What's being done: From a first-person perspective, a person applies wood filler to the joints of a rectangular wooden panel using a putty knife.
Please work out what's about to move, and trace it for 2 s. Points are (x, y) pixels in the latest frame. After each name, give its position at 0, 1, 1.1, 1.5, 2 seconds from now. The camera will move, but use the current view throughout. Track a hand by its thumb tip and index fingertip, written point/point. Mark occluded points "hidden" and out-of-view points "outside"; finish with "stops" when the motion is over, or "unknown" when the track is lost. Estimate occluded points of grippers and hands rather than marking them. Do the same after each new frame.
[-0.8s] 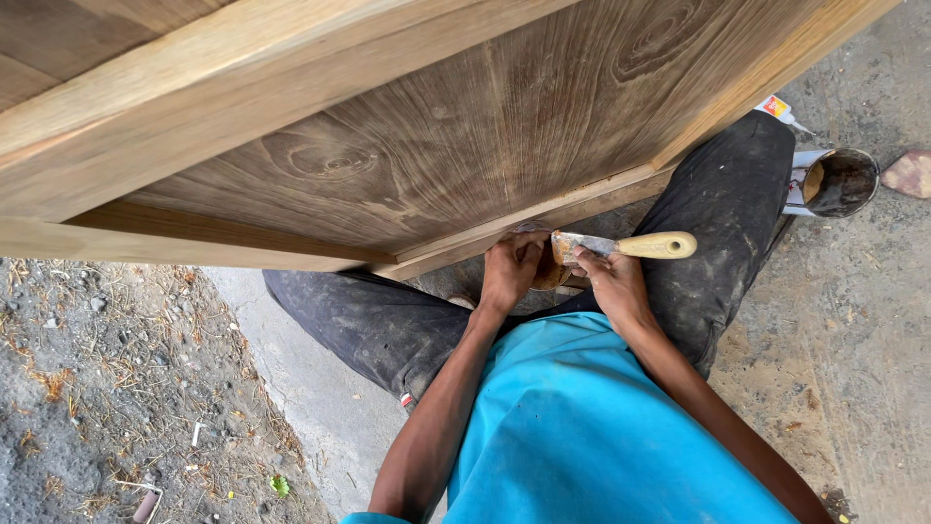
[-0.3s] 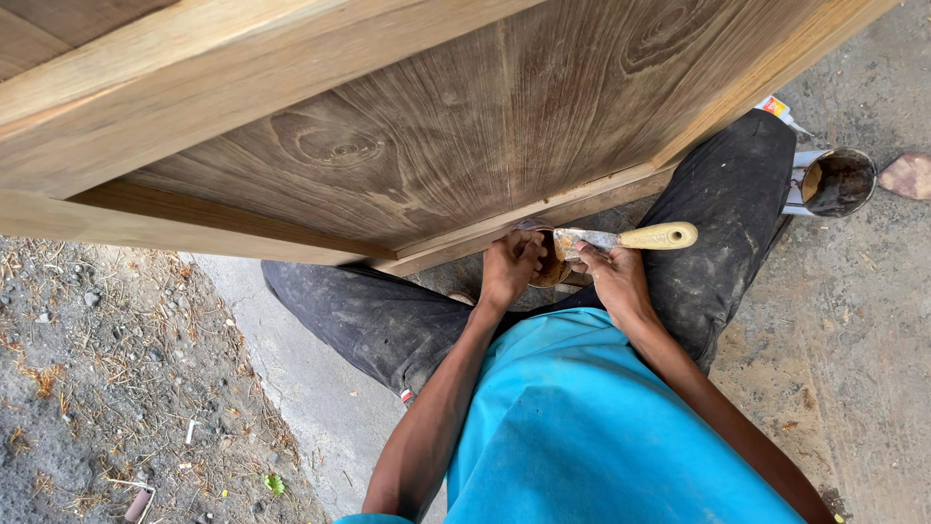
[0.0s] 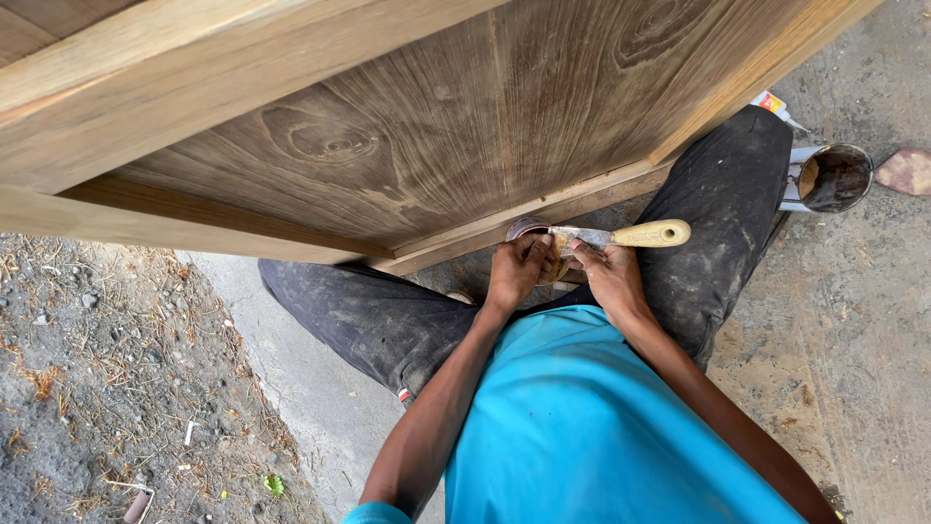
putty knife with wooden handle: (617, 236) (614, 250) (622, 244) (658, 243) (756, 268)
left hand: (553, 247)/(562, 256) (560, 261)/(566, 263) (554, 261)/(562, 262) (538, 259)/(548, 254) (545, 261)/(541, 262)
right hand: (570, 248)/(567, 250) (568, 242)/(562, 253) (576, 245)/(571, 251) (606, 239)/(607, 233) (697, 250)/(698, 238)

